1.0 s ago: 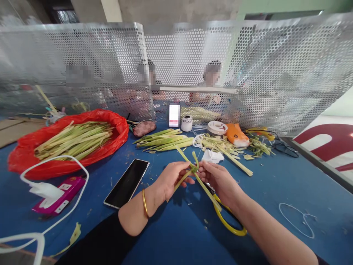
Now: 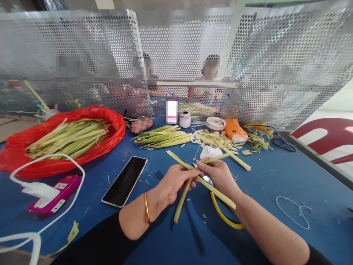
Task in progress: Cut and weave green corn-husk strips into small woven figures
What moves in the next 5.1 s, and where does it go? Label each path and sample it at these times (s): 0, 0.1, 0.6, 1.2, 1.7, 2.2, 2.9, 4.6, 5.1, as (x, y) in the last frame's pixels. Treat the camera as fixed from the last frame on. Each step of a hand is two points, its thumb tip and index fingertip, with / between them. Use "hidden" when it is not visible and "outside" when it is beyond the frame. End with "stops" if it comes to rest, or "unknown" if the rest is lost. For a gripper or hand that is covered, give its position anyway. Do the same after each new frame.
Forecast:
woven green corn-husk strips: (194, 173) (195, 173) (200, 182) (194, 167) (191, 162) (187, 159) (187, 161) (191, 172) (189, 165)
left hand: (202, 172)/(199, 175) (201, 171)/(199, 175) (211, 182)/(209, 192) (196, 160)/(201, 168) (196, 165)/(199, 164) (194, 161)/(192, 161) (191, 163)/(191, 164) (196, 165)/(195, 174) (194, 166)/(194, 166)
right hand: (198, 160)/(200, 165) (206, 153)/(206, 153) (193, 170)/(200, 175) (206, 156)/(205, 154) (186, 175)/(185, 183) (189, 177)/(190, 182) (198, 174)/(195, 181) (197, 178)/(193, 181) (192, 177)/(188, 171)

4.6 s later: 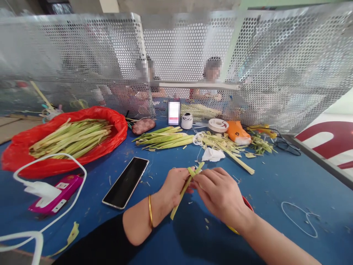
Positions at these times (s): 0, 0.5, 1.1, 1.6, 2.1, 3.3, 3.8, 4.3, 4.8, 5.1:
woven green corn-husk strips: (194, 174) (191, 167) (192, 167) (198, 170) (192, 166) (199, 167) (194, 166) (198, 169) stops
left hand: (198, 167)/(197, 177) (196, 168)/(196, 168) (198, 171)/(199, 166) (204, 176)/(203, 169) (194, 168)/(193, 167) (203, 172)/(202, 167) (198, 168)/(197, 165) (203, 172)/(201, 170) (200, 171)/(195, 166) (198, 172)/(193, 166)
right hand: (200, 181)/(196, 184) (195, 179)/(190, 173) (195, 185)/(187, 184) (200, 168)/(206, 176) (205, 174)/(195, 171) (201, 167)/(207, 175) (211, 173)/(204, 170) (205, 166)/(205, 171) (205, 165)/(206, 172) (203, 171)/(210, 180)

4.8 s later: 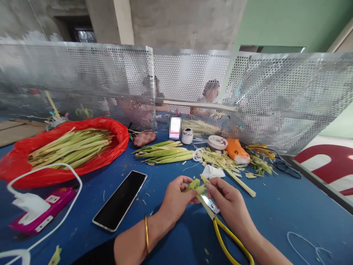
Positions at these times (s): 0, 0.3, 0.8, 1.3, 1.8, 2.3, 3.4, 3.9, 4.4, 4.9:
woven green corn-husk strips: (197, 187) (198, 187) (199, 188) (200, 193) (212, 210) (211, 214) (196, 180) (191, 177) (193, 183) (201, 194)
left hand: (201, 191)/(195, 185) (199, 191)/(193, 185) (199, 194)/(194, 189) (201, 201)/(198, 196) (207, 218)/(208, 212) (218, 206)/(214, 219) (203, 185)/(203, 184) (195, 178)/(195, 173) (201, 187)/(198, 187) (205, 188)/(206, 197)
right hand: (206, 184)/(207, 192) (204, 191)/(211, 201) (206, 194)/(210, 202) (205, 190)/(207, 191) (207, 186)/(212, 197) (208, 182)/(211, 192) (194, 196)/(196, 210) (197, 204)/(198, 212) (203, 192)/(207, 206) (207, 183)/(209, 194)

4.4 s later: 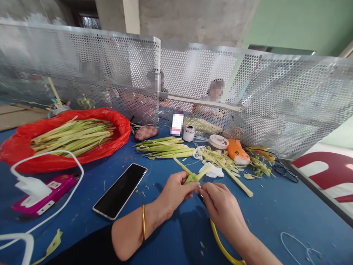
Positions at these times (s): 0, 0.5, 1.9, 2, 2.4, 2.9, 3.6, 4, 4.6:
woven green corn-husk strips: (193, 179) (200, 190) (208, 219) (206, 217) (206, 218) (202, 202) (204, 204) (192, 181) (196, 180)
left hand: (201, 183)/(198, 183) (204, 185)/(205, 193) (216, 207)/(217, 226) (216, 207)/(217, 226) (216, 214)/(215, 230) (206, 189)/(208, 202) (212, 201)/(205, 212) (198, 176)/(198, 181) (206, 184)/(204, 182)
right hand: (202, 188)/(205, 201) (206, 179)/(208, 191) (202, 197)/(206, 205) (202, 195)/(208, 203) (205, 185)/(211, 198) (206, 183)/(204, 191) (207, 180)/(206, 187) (213, 174)/(210, 179) (198, 191)/(198, 206)

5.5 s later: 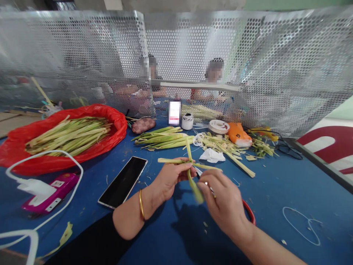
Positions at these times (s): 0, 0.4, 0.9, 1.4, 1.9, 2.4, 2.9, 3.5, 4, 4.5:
woven green corn-husk strips: (190, 163) (194, 168) (192, 170) (200, 192) (204, 193) (206, 196) (199, 178) (203, 187) (206, 189) (192, 160)
left hand: (195, 166)/(194, 164) (202, 170)/(198, 168) (196, 171)/(196, 169) (213, 189)/(206, 199) (212, 190)/(212, 202) (214, 199)/(208, 212) (201, 170)/(206, 180) (210, 182)/(209, 191) (213, 187)/(213, 198) (199, 162)/(198, 161)
right hand: (201, 181)/(199, 184) (201, 176)/(204, 190) (197, 184)/(199, 196) (201, 182)/(203, 184) (205, 176)/(212, 187) (205, 175)/(214, 187) (219, 156)/(218, 159) (204, 169)/(205, 179) (206, 168)/(207, 177) (198, 174)/(197, 178)

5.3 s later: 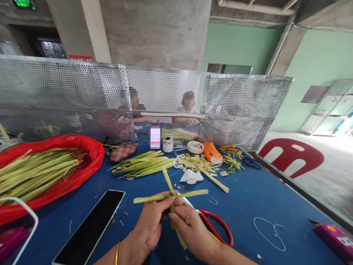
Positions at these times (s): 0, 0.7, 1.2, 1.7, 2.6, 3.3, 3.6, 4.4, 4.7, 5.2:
woven green corn-husk strips: (173, 195) (172, 194) (170, 196) (176, 207) (182, 216) (184, 214) (180, 203) (176, 200) (175, 199) (171, 197)
left hand: (178, 198)/(177, 194) (179, 195)/(178, 196) (175, 196)/(175, 195) (184, 206)/(184, 211) (188, 215)/(191, 225) (190, 209)/(192, 224) (177, 190)/(187, 204) (179, 195)/(183, 199) (174, 193)/(180, 196) (176, 202)/(178, 193)
right hand: (169, 211)/(176, 229) (180, 204)/(181, 215) (176, 210)/(178, 223) (178, 197)/(180, 202) (180, 204)/(184, 213) (188, 191)/(184, 194) (194, 181)/(192, 183) (182, 193)/(177, 192) (179, 200)/(178, 209) (180, 200)/(182, 211)

